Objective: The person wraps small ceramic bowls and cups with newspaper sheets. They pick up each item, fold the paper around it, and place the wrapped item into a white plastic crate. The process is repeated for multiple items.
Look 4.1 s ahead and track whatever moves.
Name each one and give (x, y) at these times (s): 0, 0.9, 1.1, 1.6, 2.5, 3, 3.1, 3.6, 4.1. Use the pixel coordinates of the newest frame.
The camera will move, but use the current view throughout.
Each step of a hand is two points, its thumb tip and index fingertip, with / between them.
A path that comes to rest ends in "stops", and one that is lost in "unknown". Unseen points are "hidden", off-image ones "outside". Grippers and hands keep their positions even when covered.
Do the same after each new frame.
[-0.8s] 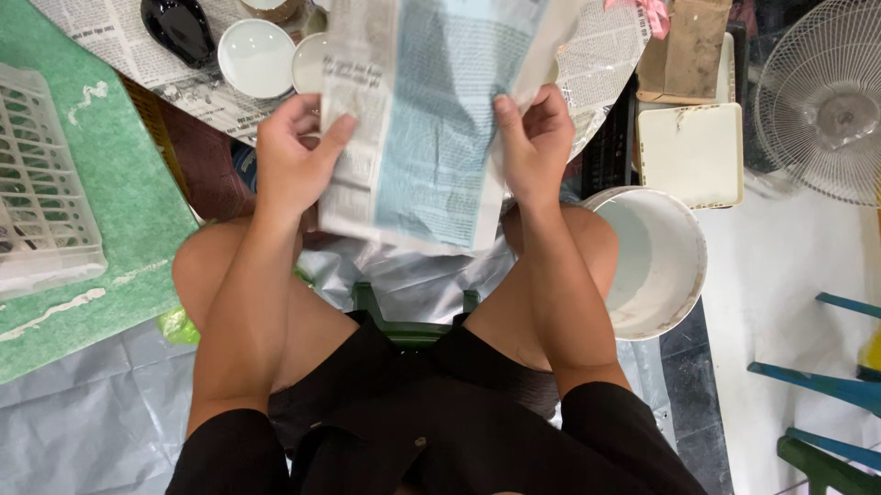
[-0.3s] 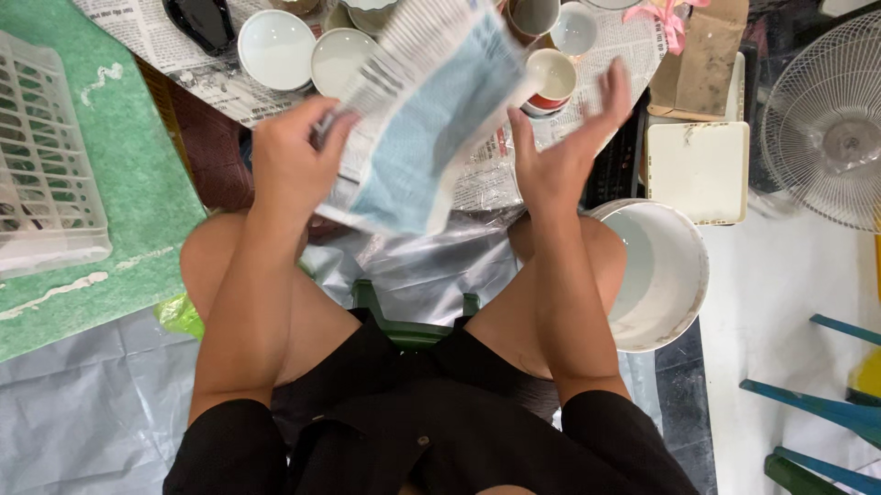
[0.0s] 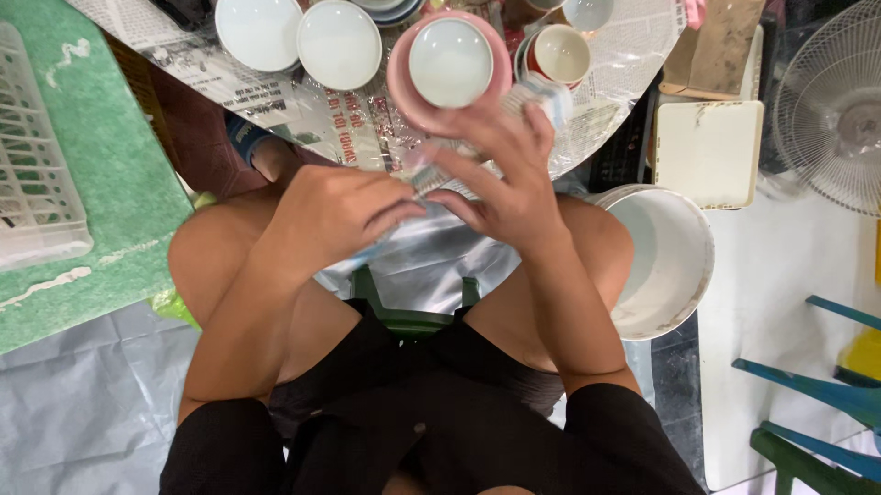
newspaper sheet with blue panel: (417, 183) (412, 272) (401, 231) (369, 208) (406, 115) (424, 98) (413, 84) (415, 185) (403, 160)
left hand: (419, 211)/(401, 198) (364, 161)/(360, 147) (358, 186)/(346, 139) (288, 97)/(287, 93) (325, 94)/(325, 80) (352, 112)/(355, 92) (342, 103)/(345, 88) (323, 136)/(332, 139) (285, 117)/(322, 117)
right hand: (428, 192)/(440, 150) (441, 195)/(441, 173) (452, 172)/(457, 158) (442, 179)/(451, 179) (483, 120)/(473, 116) (495, 123)/(489, 117) (497, 129)/(492, 122) (512, 118)/(512, 99) (496, 114)/(491, 96)

